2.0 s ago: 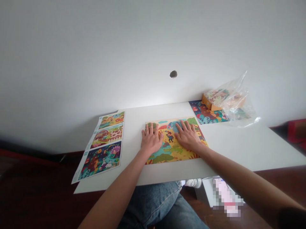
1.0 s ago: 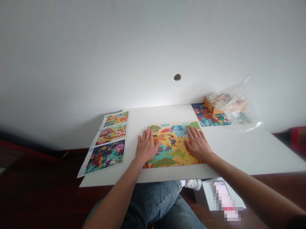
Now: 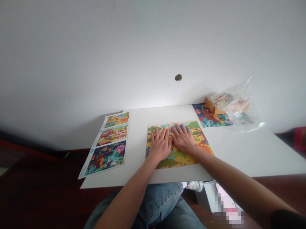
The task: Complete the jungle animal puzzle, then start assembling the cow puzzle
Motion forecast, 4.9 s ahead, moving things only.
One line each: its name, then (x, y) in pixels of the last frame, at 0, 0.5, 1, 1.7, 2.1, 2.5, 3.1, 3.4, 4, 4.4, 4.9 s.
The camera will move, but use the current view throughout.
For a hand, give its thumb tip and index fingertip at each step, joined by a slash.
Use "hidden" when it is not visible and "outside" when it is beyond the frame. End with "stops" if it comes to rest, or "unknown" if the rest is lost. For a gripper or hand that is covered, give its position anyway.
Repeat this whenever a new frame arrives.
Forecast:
assembled jungle animal puzzle: (175, 144) (176, 146) (179, 154) (202, 157) (225, 155) (235, 154) (243, 151) (245, 151) (244, 151) (244, 152) (240, 151)
left hand: (171, 140)/(169, 129) (166, 143)/(163, 132) (157, 152)/(156, 139) (159, 157)/(162, 145) stops
right hand: (173, 136)/(172, 127) (183, 138)/(185, 128) (191, 149)/(191, 137) (219, 154)/(216, 139) (243, 153)/(238, 138) (239, 152)/(236, 139) (244, 151)/(241, 137) (247, 151)/(243, 137) (246, 151)/(243, 137) (245, 150)/(242, 136) (244, 149)/(241, 136)

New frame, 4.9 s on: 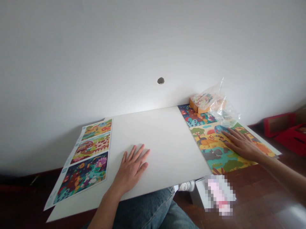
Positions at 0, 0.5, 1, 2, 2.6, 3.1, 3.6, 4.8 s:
clear plastic puzzle bag: (208, 98) (208, 98) (203, 99) (146, 130) (148, 130) (154, 124) (134, 127) (155, 126)
left hand: (145, 164)/(149, 151) (115, 151)/(104, 145) (114, 162)/(108, 154) unknown
right hand: (226, 144)/(223, 132) (220, 115)/(231, 108) (204, 94)/(207, 98) (162, 119)/(161, 125) (166, 121)/(165, 127) (158, 129)/(161, 131) (148, 132)/(147, 129) (158, 125)/(153, 126)

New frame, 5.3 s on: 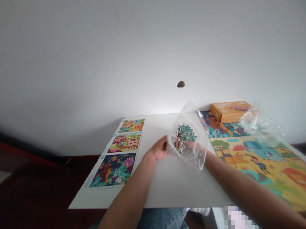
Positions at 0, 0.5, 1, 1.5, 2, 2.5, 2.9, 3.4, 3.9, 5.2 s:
clear plastic puzzle bag: (187, 137) (180, 144) (177, 141) (175, 139) (176, 141) (174, 141) (165, 132) (153, 121) (152, 119) (172, 137)
stack of jigsaw pieces: hidden hidden hidden hidden (177, 140) (177, 138) (189, 125) (178, 138) (173, 142) hidden
left hand: (172, 136)/(177, 136) (166, 133)/(170, 134) (168, 135)/(167, 133) (166, 136)/(164, 128) (168, 140)/(166, 129) (167, 137)/(165, 130) (158, 132)/(155, 126) (145, 128)/(144, 128) (144, 128)/(143, 126) (162, 134)/(161, 128)

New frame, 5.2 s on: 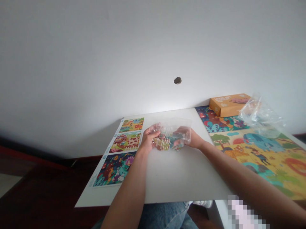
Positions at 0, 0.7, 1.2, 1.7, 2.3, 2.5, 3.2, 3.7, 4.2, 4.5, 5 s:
clear plastic puzzle bag: (171, 134) (174, 135) (174, 135) (178, 137) (155, 115) (153, 114) (173, 130) (180, 138) (181, 139) (181, 139) (183, 133)
small bunch of jigsaw pieces: hidden (178, 137) (178, 136) (180, 133) (184, 124) (180, 129) hidden hidden hidden hidden hidden
large bunch of jigsaw pieces: hidden hidden hidden hidden (149, 131) (147, 130) (160, 140) (167, 143) (168, 142) (168, 141) (173, 132)
left hand: (161, 132)/(160, 125) (162, 130)/(161, 128) (159, 127)/(162, 128) (167, 135)/(167, 127) (144, 126)/(146, 121) (143, 126)/(145, 120) (159, 130)/(161, 124) (166, 133)/(166, 127) (163, 128)/(164, 124) (157, 127)/(160, 121) (162, 130)/(167, 122)
right hand: (175, 143)/(174, 136) (173, 140)/(174, 139) (173, 143)/(174, 140) (175, 132)/(175, 132) (185, 125)/(186, 123) (183, 131)/(180, 129) (188, 125)/(184, 122) (171, 142)/(168, 136) (171, 149)/(168, 135) (171, 151)/(168, 135) (174, 134)/(176, 125)

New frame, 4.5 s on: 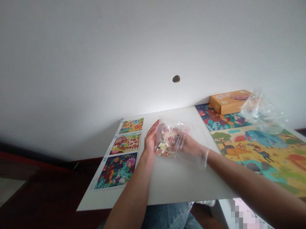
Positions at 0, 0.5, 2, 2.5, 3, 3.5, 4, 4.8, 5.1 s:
clear plastic puzzle bag: (181, 138) (183, 132) (184, 136) (152, 116) (152, 115) (152, 115) (153, 115) (155, 115) (155, 115)
large bunch of jigsaw pieces: (168, 141) (174, 132) (173, 134) (186, 122) (194, 117) (183, 123) (178, 130) stops
left hand: (156, 127)/(159, 121) (162, 130)/(166, 122) (162, 125)/(164, 119) (136, 127)/(140, 121) stops
right hand: (171, 151)/(168, 135) (174, 134)/(176, 125) (172, 135)/(177, 125) (186, 120)/(191, 113) (194, 119)/(199, 110) (185, 127)/(177, 123) (186, 133)/(176, 119) (176, 136)/(177, 125) (176, 133)/(178, 125)

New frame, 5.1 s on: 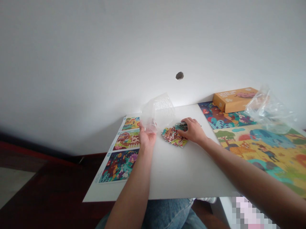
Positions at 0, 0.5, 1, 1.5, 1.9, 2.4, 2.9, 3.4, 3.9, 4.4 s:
clear plastic puzzle bag: (158, 113) (158, 113) (158, 114) (158, 114) (160, 114) (160, 114) (181, 111) (234, 94) stops
large bunch of jigsaw pieces: (182, 127) (183, 127) (184, 122) (186, 120) (194, 122) (195, 131) (196, 132) (196, 132) (196, 132) (184, 128)
left hand: (141, 124)/(143, 118) (141, 124)/(144, 118) (142, 124)/(144, 118) (142, 124)/(145, 118) (143, 124)/(145, 118) (145, 124)/(146, 118) (168, 125)/(163, 117) (173, 130)/(169, 120) (177, 133)/(176, 122) (176, 135)/(175, 126)
right hand: (179, 130)/(181, 123) (179, 129)/(183, 124) (182, 124)/(185, 122) (185, 121)/(188, 122) (193, 118)/(197, 121) (191, 120)/(193, 116) unknown

